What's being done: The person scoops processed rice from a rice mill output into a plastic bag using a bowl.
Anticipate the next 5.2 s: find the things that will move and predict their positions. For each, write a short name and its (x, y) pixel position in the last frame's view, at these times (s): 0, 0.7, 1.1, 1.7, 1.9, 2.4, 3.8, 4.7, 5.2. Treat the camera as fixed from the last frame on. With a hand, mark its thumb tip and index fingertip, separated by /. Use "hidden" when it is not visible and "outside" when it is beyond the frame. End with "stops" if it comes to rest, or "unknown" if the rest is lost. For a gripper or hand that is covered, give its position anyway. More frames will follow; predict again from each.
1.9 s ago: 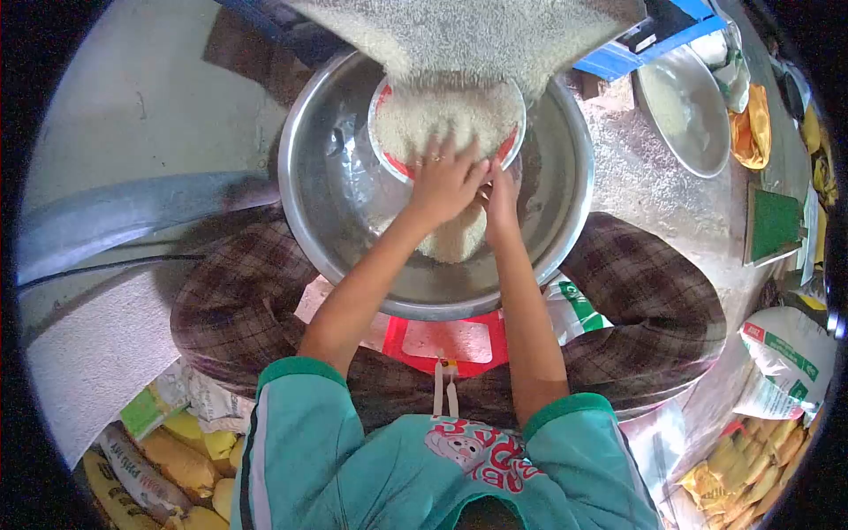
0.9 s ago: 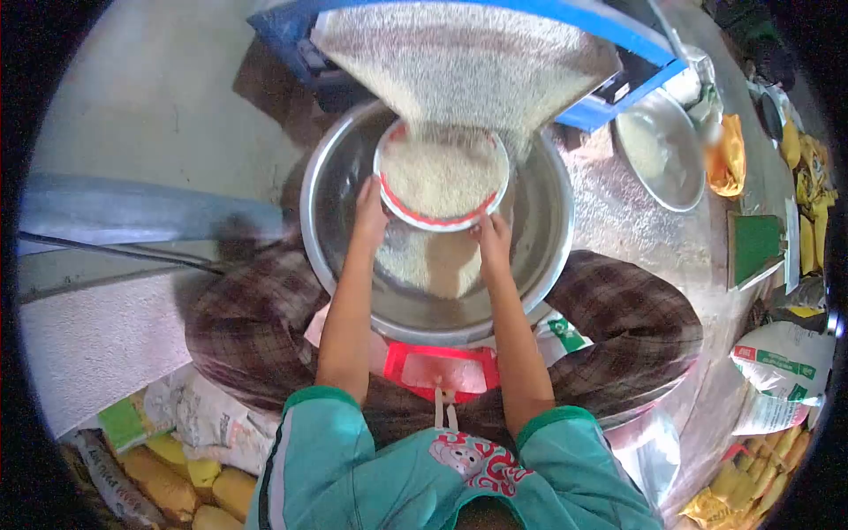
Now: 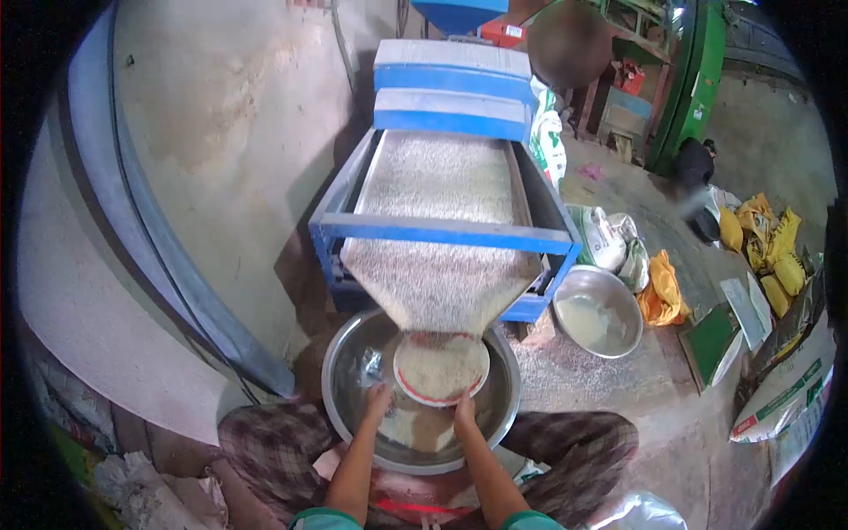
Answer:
left hand: (387, 386)/(390, 389) (405, 401)/(400, 401) (406, 407)/(403, 402) (404, 406)/(403, 401) (410, 410)/(406, 404) stops
right hand: (467, 387)/(458, 389) (457, 393)/(449, 395) (451, 390)/(443, 398) (451, 390)/(442, 399) (452, 390)/(441, 399) (454, 386)/(440, 399) (448, 394)/(441, 400) stops

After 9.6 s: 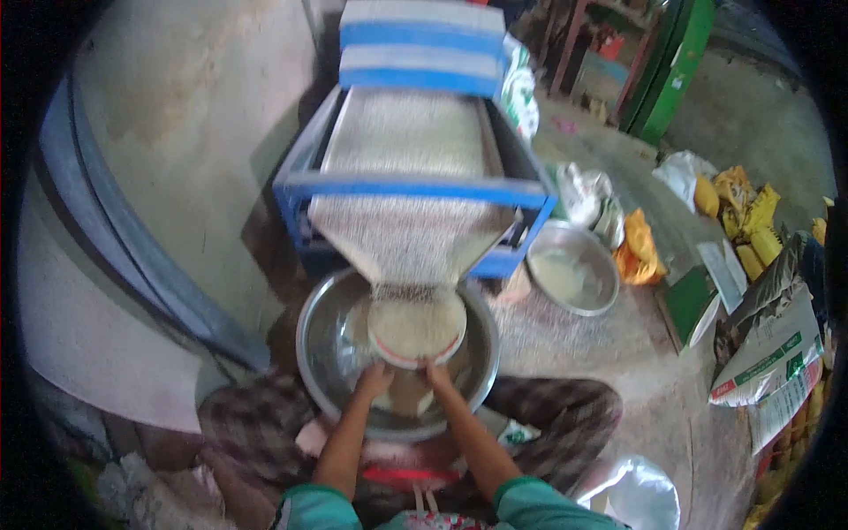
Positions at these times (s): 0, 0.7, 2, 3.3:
white bowl with red patterned rim: (416, 325) (419, 322) (415, 324) (409, 370)
left hand: (392, 370)/(388, 364) (437, 334)/(438, 317) (365, 305)/(364, 302) (339, 373)/(357, 365)
right hand: (424, 355)/(423, 357) (429, 349)/(423, 351) (473, 333)/(455, 333) (477, 344)/(468, 339)

